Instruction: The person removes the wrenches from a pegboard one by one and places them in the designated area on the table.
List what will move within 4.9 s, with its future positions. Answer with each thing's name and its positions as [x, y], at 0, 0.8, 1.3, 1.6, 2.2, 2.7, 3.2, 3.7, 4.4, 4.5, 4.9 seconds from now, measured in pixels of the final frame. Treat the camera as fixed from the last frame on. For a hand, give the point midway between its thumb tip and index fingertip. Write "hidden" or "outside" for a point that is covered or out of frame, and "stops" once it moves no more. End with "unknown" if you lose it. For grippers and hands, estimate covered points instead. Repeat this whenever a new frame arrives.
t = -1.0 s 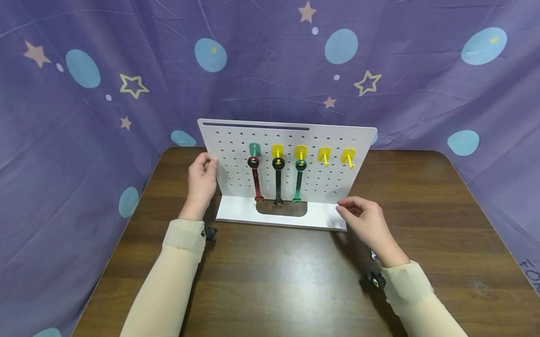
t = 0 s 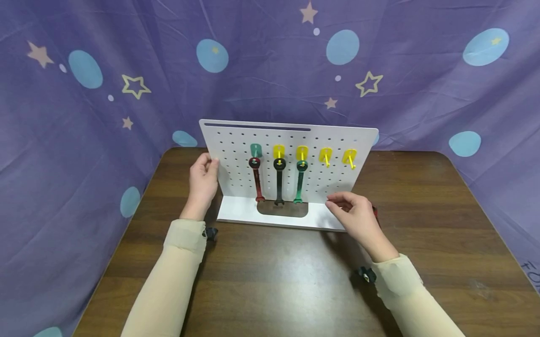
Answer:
teal combination wrench: [300, 182] [300, 182] [300, 182] [300, 182] [300, 182] [300, 181] [300, 186] [301, 193] stops
right hand: [321, 201] [312, 196] [306, 194] [302, 191] [295, 188] [293, 186] [293, 191] [294, 196] [295, 199] stops

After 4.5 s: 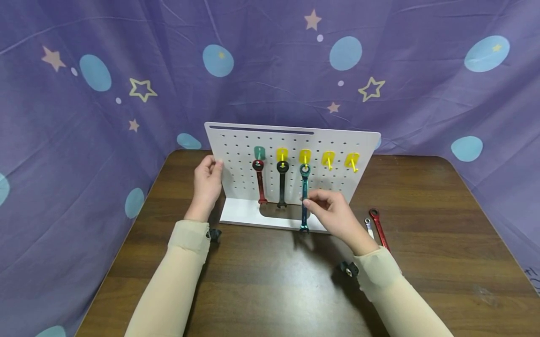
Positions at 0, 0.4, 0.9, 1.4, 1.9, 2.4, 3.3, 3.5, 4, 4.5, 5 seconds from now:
teal combination wrench: [305, 198] [303, 199] [304, 199] [304, 198] [305, 199] [307, 201] [318, 206] [320, 207] [326, 210] [333, 212] [340, 215]
right hand: [298, 202] [296, 203] [296, 202] [296, 202] [297, 203] [301, 205] [310, 208] [312, 210] [319, 212] [325, 215] [334, 217]

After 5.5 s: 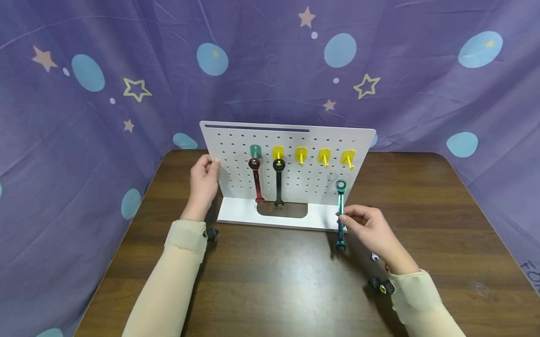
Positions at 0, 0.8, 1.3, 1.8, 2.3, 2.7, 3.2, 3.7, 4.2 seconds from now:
teal combination wrench: [341, 215] [349, 216] [353, 219] [358, 221] [366, 223] [372, 225] [378, 228] [383, 232] [389, 235]
right hand: [333, 216] [341, 217] [346, 220] [351, 222] [358, 223] [365, 223] [370, 226] [375, 228] [381, 231]

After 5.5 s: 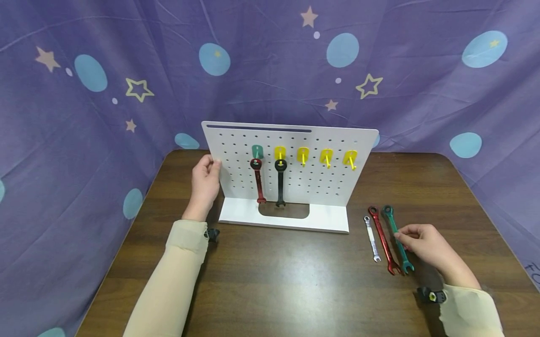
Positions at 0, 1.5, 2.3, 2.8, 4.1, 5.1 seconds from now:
right hand: [389, 236] [396, 236] [392, 222] [382, 218] [349, 212] [325, 206]

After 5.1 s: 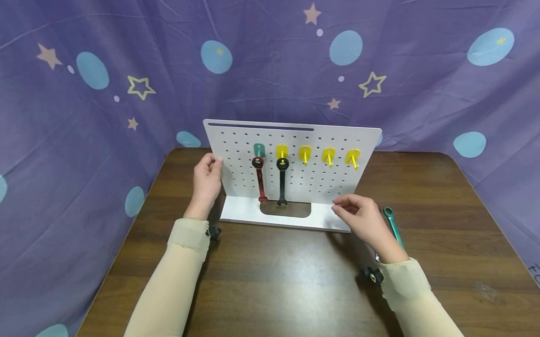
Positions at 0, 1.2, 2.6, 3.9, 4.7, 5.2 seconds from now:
right hand: [327, 205] [309, 201] [294, 194] [281, 187] [277, 185] [275, 185]

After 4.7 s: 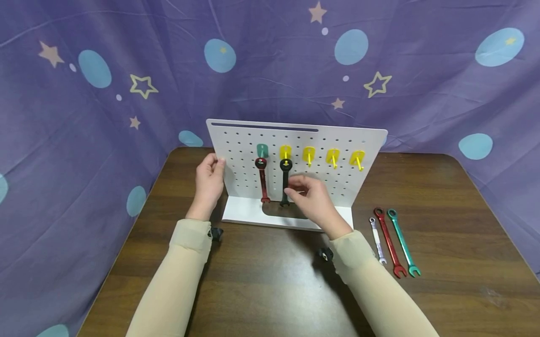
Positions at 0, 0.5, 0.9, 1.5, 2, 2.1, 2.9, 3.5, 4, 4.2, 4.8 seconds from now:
black combination wrench: [285, 183] [285, 184] [284, 185] [286, 190] [286, 194] stops
right hand: [280, 186] [278, 186] [277, 188] [278, 192] [278, 194] stops

